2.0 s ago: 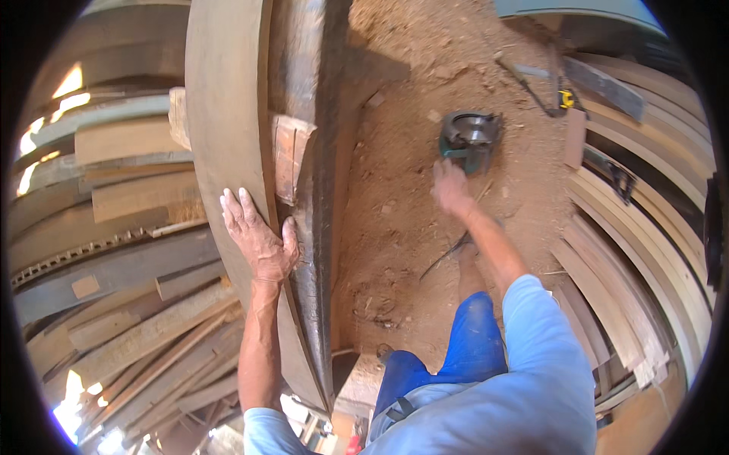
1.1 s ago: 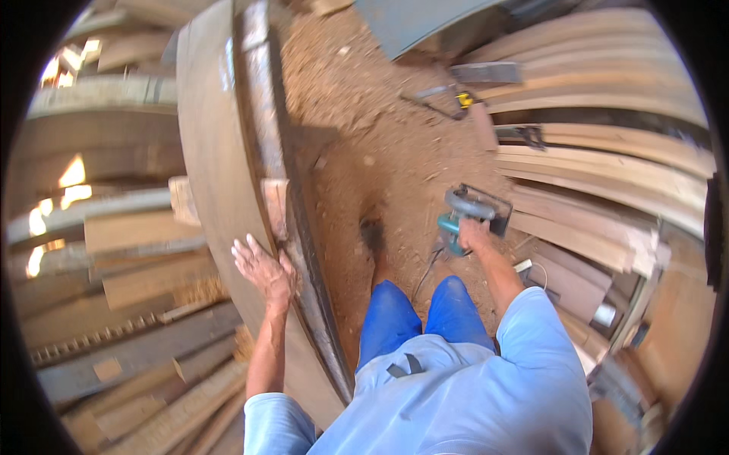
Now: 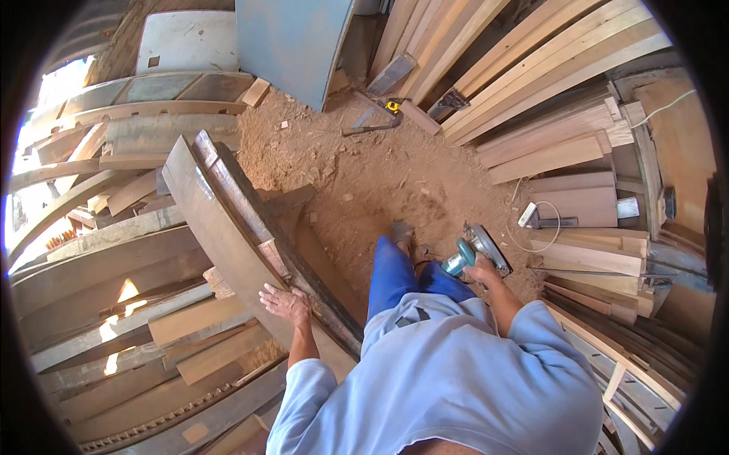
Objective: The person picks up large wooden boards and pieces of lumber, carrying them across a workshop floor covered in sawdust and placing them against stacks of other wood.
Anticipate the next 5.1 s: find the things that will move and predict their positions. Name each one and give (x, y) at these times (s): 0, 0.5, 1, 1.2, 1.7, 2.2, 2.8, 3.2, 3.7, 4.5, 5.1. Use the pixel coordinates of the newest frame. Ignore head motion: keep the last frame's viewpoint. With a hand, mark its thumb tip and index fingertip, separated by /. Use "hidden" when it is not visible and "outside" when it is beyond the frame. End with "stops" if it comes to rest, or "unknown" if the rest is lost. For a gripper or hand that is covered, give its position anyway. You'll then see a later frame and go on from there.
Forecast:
green circular saw: (474, 254) (475, 234) (430, 203) (413, 195) (477, 238) (474, 302) (487, 349) (480, 364) (479, 375) (501, 409) (503, 426)
left hand: (292, 289)/(264, 286) (300, 291)/(270, 287) (300, 284)/(272, 281) (288, 284)/(266, 282) (298, 287)/(270, 283) (290, 279)/(271, 270) (420, 248)/(414, 251) (441, 248)/(433, 250) (566, 254)/(561, 252) (550, 354)/(548, 350) (566, 389)/(564, 386)
right hand: (465, 270)/(475, 260) (467, 242)/(472, 246) (425, 204)/(427, 217) (408, 197)/(410, 208) (472, 238)/(472, 244) (460, 297)/(461, 300) (475, 342)/(473, 344) (468, 355)/(465, 358) (474, 372)/(470, 369) (505, 402)/(498, 402) (505, 421)/(501, 421)

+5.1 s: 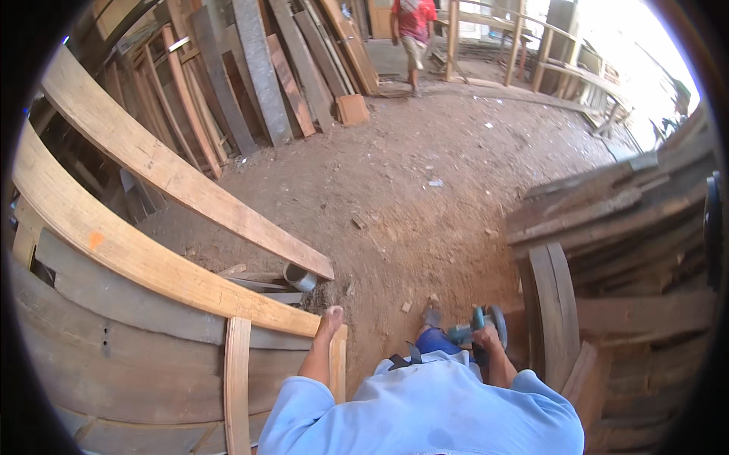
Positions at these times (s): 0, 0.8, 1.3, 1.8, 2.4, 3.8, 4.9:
green circular saw: (481, 329) (455, 229) (406, 150) (318, 129) (251, 164) (182, 176) (156, 190)
left hand: (339, 311)/(342, 313) (373, 294)/(376, 300) (324, 175)/(325, 178) (311, 135)/(317, 136) (247, 175)/(251, 170) (189, 180)/(190, 179) (161, 195)/(161, 196)
right hand: (472, 335)/(478, 335) (445, 223)/(450, 225) (406, 149)/(410, 152) (316, 141)/(314, 141) (256, 161)/(252, 168) (182, 165)/(184, 165) (150, 182)/(153, 184)

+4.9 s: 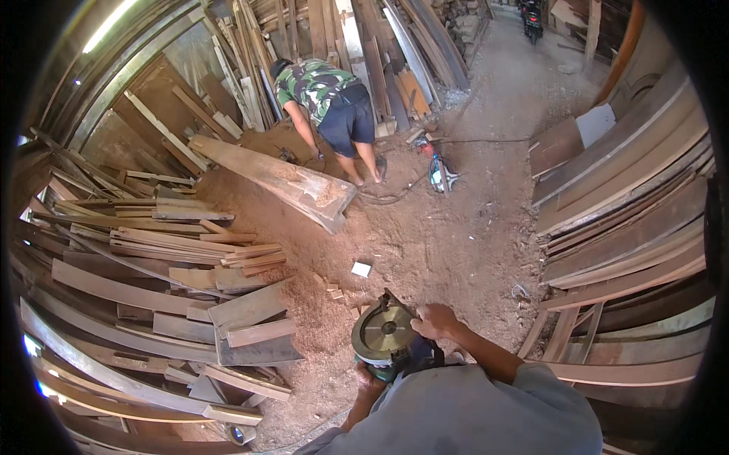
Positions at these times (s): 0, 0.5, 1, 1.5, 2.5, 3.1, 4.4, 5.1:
green circular saw: (387, 337) (370, 268) (348, 255) (356, 275) (352, 275) (362, 285) (355, 295) (380, 326)
left hand: (366, 351)/(379, 339) (351, 297)/(361, 288) (347, 284)/(343, 271) (367, 302)/(364, 298) (364, 299)/(367, 300) (375, 308)/(369, 303) (358, 327)/(360, 326) (386, 355)/(389, 356)
right hand: (416, 323)/(425, 320) (393, 247)/(401, 247) (386, 211)/(390, 216) (356, 228)/(353, 231) (364, 265)/(373, 266) (372, 234)/(352, 244) (361, 259)/(354, 262) (392, 288)/(385, 293)

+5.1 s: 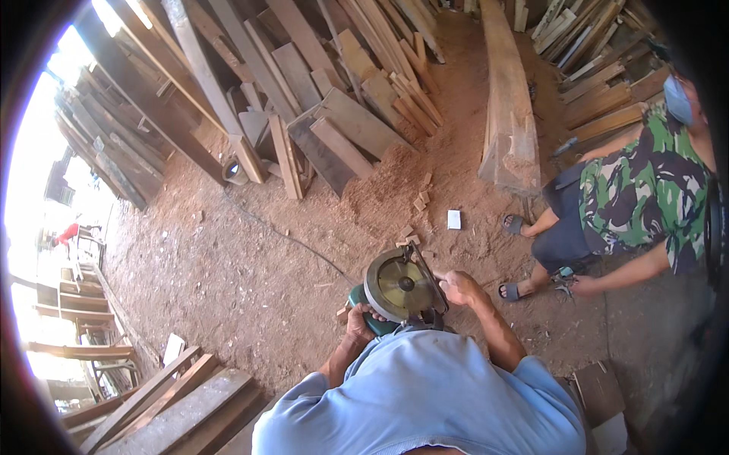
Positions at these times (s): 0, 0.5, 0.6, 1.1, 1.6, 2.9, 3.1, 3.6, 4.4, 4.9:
green circular saw: (399, 290) (351, 301) (337, 304) (289, 285) (289, 273) (244, 236) (237, 237) (220, 243) (176, 216) (160, 217)
left hand: (369, 307)/(370, 309) (331, 326)/(331, 330) (319, 328)/(319, 331) (277, 309)/(278, 310) (273, 293)/(273, 295) (234, 256)/(235, 257) (231, 256)/(232, 256) (218, 256)/(220, 257) (178, 226)/(179, 227) (162, 228)/(162, 229)
right hand: (443, 284)/(435, 276) (403, 285)/(394, 275) (383, 283)/(375, 273) (333, 270)/(325, 267) (373, 257)/(374, 256) (371, 223)/(374, 225) (340, 202)/(346, 201) (222, 228)/(234, 229) (180, 204)/(183, 203) (160, 206)/(164, 205)

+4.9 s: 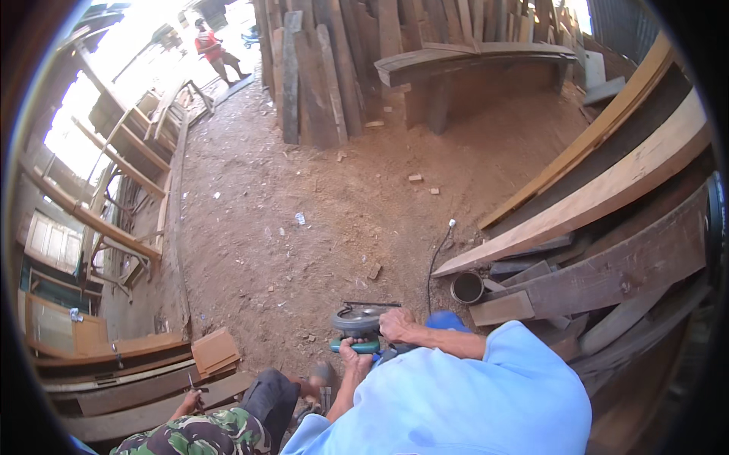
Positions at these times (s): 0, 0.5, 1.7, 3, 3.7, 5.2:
green circular saw: (362, 325) (345, 306) (378, 167) (457, 112) (509, 95) (572, 111)
left hand: (351, 338)/(351, 339) (334, 315)/(334, 318) (363, 173)/(362, 173) (446, 107)/(445, 107) (503, 97)/(502, 98) (501, 63)/(492, 56)
right hand: (384, 329)/(389, 328) (361, 298)/(368, 299) (392, 173)/(397, 181) (486, 120)/(486, 126) (508, 89)/(507, 90) (569, 108)/(569, 112)

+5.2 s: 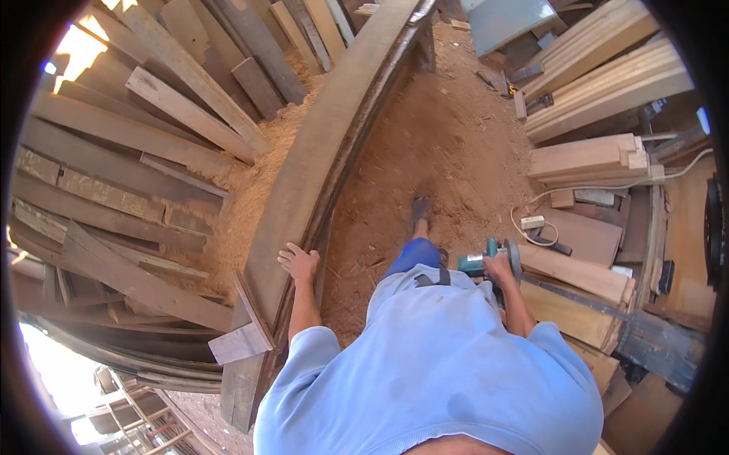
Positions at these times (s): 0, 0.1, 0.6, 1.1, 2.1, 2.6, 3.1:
green circular saw: (494, 260) (496, 262) (479, 257) (461, 264) (474, 251) (502, 193) (516, 175)
left hand: (311, 253)/(286, 245) (312, 252)/(286, 244) (309, 255)/(284, 249) (310, 265)/(286, 252) (303, 275)/(283, 261) (310, 142)/(300, 146) (351, 137)/(333, 122)
right hand: (486, 260)/(488, 265) (491, 260)/(492, 267) (477, 255)/(478, 261) (458, 266)/(461, 271) (468, 251)/(473, 258) (494, 190)/(498, 201) (511, 171)/(513, 182)

